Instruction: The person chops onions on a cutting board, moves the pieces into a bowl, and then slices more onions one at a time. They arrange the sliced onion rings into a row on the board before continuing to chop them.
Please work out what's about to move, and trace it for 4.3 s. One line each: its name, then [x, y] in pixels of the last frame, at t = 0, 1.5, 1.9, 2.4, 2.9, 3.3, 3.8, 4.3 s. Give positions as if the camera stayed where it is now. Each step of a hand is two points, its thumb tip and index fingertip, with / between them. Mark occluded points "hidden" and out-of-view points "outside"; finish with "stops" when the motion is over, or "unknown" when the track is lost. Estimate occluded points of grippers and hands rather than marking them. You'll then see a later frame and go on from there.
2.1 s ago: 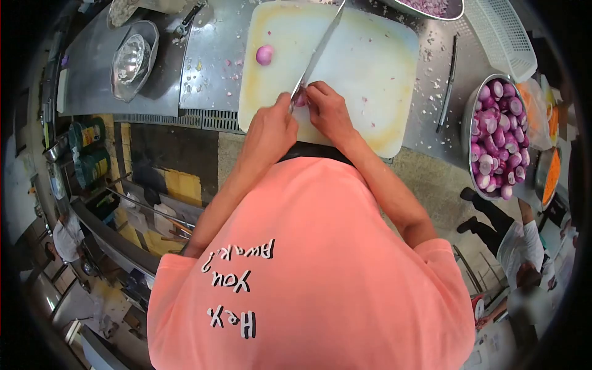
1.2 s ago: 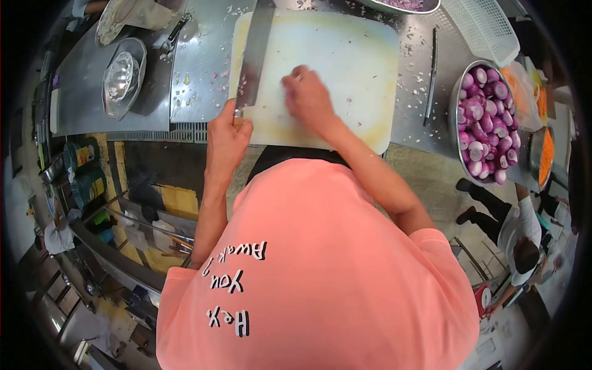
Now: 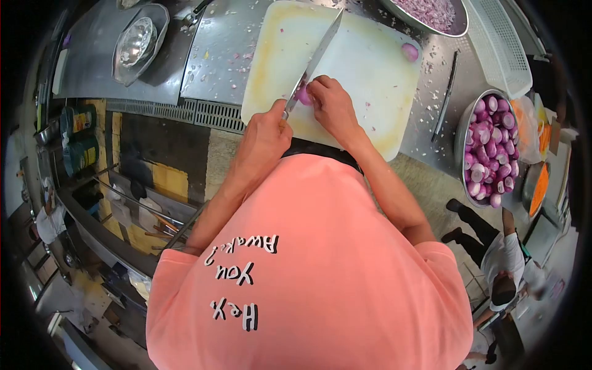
large kitchen knife: [315, 59] [337, 56] [295, 43] [294, 46] [295, 46] [298, 47] [324, 73] [313, 57]
red onion half: [304, 94] [316, 97] [331, 74] [406, 62] stops
peeled red onion piece: hidden hidden hidden hidden [489, 135] [335, 67] [332, 70] [315, 91]
left hand: [286, 121]/[284, 105] [313, 104]/[309, 91] [279, 99]/[274, 90] [274, 101]/[276, 87] [277, 103]/[275, 88] [277, 99]/[273, 89] [282, 135]/[281, 115] [283, 111]/[279, 103]
right hand: [316, 95]/[311, 89] [327, 101]/[324, 95] [332, 83]/[327, 76] [445, 81]/[447, 67] [482, 138]/[495, 123] [328, 72]/[343, 57] [343, 65]/[341, 61] [314, 99]/[315, 77]

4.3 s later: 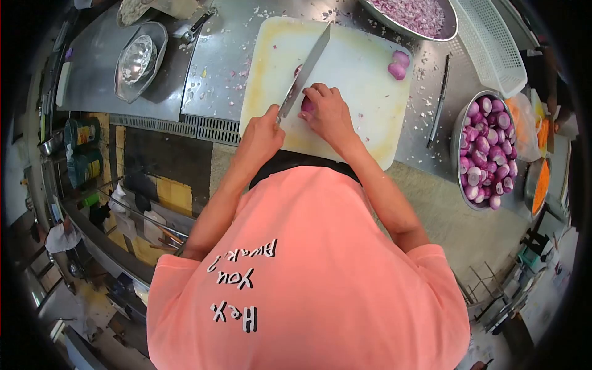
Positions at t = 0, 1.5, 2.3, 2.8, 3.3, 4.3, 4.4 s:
large kitchen knife: [304, 72] [334, 68] [280, 62] [282, 60] [308, 76] [326, 74] [326, 76]
peeled red onion piece: [308, 105] [311, 108] [338, 91] [390, 82] stops
red onion half: [299, 71] [299, 71] [299, 71] [299, 73] [304, 113] stops
left hand: [278, 126]/[274, 118] [303, 122]/[300, 108] [265, 120]/[261, 116] [265, 115]/[265, 104] [281, 133]/[276, 121] [297, 127]/[293, 118] [297, 132]/[293, 122]
right hand: [308, 113]/[308, 92] [321, 106]/[319, 101] [340, 99]/[334, 90] [297, 77]/[298, 57] [313, 110]/[311, 105] stops

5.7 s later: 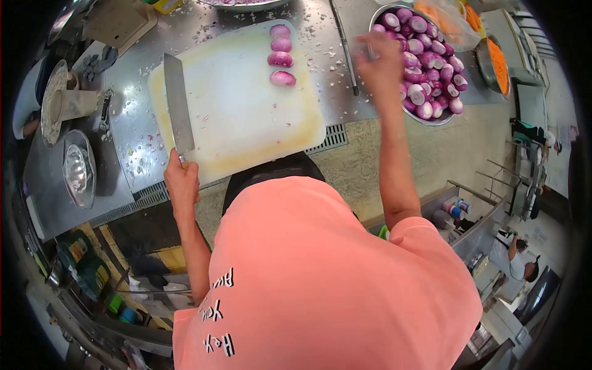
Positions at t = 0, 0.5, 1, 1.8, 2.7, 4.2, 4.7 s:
large kitchen knife: [178, 105] [178, 104] [185, 110] [194, 106] [203, 100] [163, 115] [166, 121]
peeled red onion piece: hidden [398, 49] [222, 103] [220, 122] [217, 140] [227, 137] [283, 81]
left hand: [191, 161]/[186, 149] [190, 159]/[183, 148] [196, 173]/[189, 163] [201, 166]/[195, 161] [212, 156]/[203, 149] [183, 165]/[179, 163] [185, 172]/[181, 165]
right hand: [361, 50]/[360, 37] [381, 48]/[394, 36] [221, 117]/[224, 94] [221, 121]/[213, 113] [222, 136]/[214, 134] [233, 148]/[224, 144] [287, 87]/[274, 79]

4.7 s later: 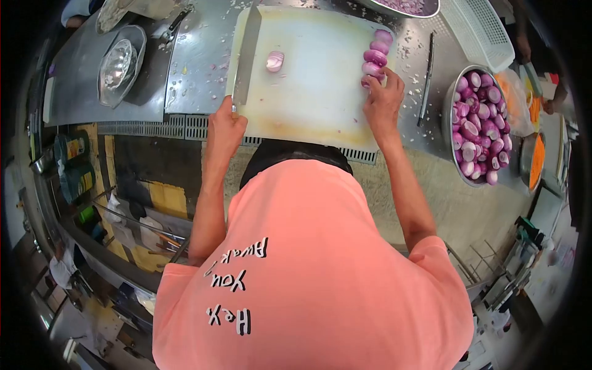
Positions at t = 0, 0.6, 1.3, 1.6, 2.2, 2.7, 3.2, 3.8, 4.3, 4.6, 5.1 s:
large kitchen knife: [246, 57] [244, 64] [288, 65] [303, 56] [313, 62] [317, 63] [288, 48] [356, 55] [386, 63] [373, 60] [287, 54]
red onion half: [275, 61] [291, 82] [291, 103] [291, 105] [292, 103] [294, 101] [293, 100] [370, 96] [379, 101] stops
left hand: [240, 115]/[238, 106] [238, 120]/[236, 112] [265, 124]/[260, 116] [281, 111]/[277, 100] [285, 120]/[281, 111] [287, 121]/[284, 110] [269, 102]/[265, 92] [341, 104]/[339, 94] [385, 119]/[377, 95] [364, 112]/[365, 98] [277, 109]/[279, 90]
right hand: [372, 88]/[366, 76] [290, 85]/[287, 68] [297, 105]/[292, 94] [302, 102]/[295, 95] [304, 101]/[300, 97] [307, 104]/[304, 100] [295, 97]/[299, 90] [375, 109]/[369, 96] [378, 111]/[380, 97] [400, 112]/[402, 97] [469, 115]/[483, 106]

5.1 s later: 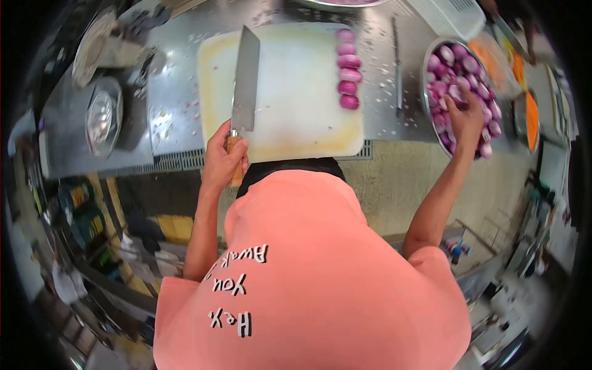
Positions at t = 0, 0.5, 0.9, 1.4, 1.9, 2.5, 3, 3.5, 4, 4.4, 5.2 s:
large kitchen knife: [245, 81] [241, 95] [263, 101] [248, 87] [263, 70] [270, 72] [275, 73] [223, 78] [224, 76] [225, 82] [269, 81]
peeled red onion piece: [458, 95] [273, 88] [273, 87] [263, 117] [263, 120] [264, 119] [264, 116] [277, 123] [344, 116] stops
red onion half: hidden hidden hidden [248, 85] [248, 85] [248, 85] [248, 85] [248, 85] [249, 86] [275, 106] [265, 125]
left hand: [247, 137]/[246, 118] [235, 151]/[226, 151] [246, 166]/[238, 162] [241, 141]/[233, 136] [254, 126]/[247, 118] [256, 129]/[251, 122] [262, 129]/[256, 119] [226, 131]/[224, 119] [227, 130]/[222, 123] [225, 135]/[222, 127] [259, 136]/[252, 125]
right hand: [446, 94]/[458, 80] [279, 90]/[270, 72] [283, 81]/[279, 78] [271, 116]/[260, 106] [273, 116]/[264, 113] [272, 118]/[268, 114] [275, 119]/[271, 115] [280, 134]/[272, 127] [252, 100]/[248, 80] [272, 113]/[271, 95] [272, 122]/[267, 119]

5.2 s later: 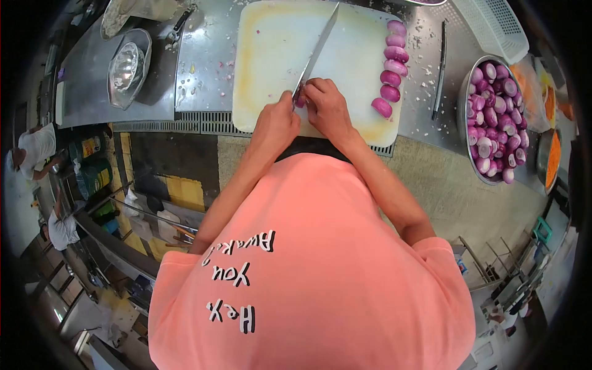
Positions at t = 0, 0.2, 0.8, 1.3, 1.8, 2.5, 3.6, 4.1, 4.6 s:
large kitchen knife: [315, 54] [313, 57] [319, 57] [287, 47] [274, 53] [275, 47] [307, 41] [301, 56] [308, 48]
red onion half: [301, 99] [301, 99] [302, 98] [301, 95] [384, 118] stops
peeled red onion piece: hidden hidden hidden hidden hidden [489, 134] [306, 77] [296, 94] [299, 94]
left hand: [294, 108]/[288, 95] [289, 119]/[283, 108] [295, 117]/[288, 106] [271, 103]/[265, 90] [264, 104]/[265, 90] [265, 107]/[265, 93] [282, 96]/[279, 86] [280, 119]/[275, 105] [293, 102]/[286, 92]
right hand: [310, 96]/[305, 92] [312, 97]/[307, 91] [315, 98]/[310, 91] [311, 91]/[311, 85] [389, 131]/[384, 118] [484, 133]/[496, 127] [308, 82]/[304, 71] [309, 93]/[303, 89] [311, 93]/[306, 90]

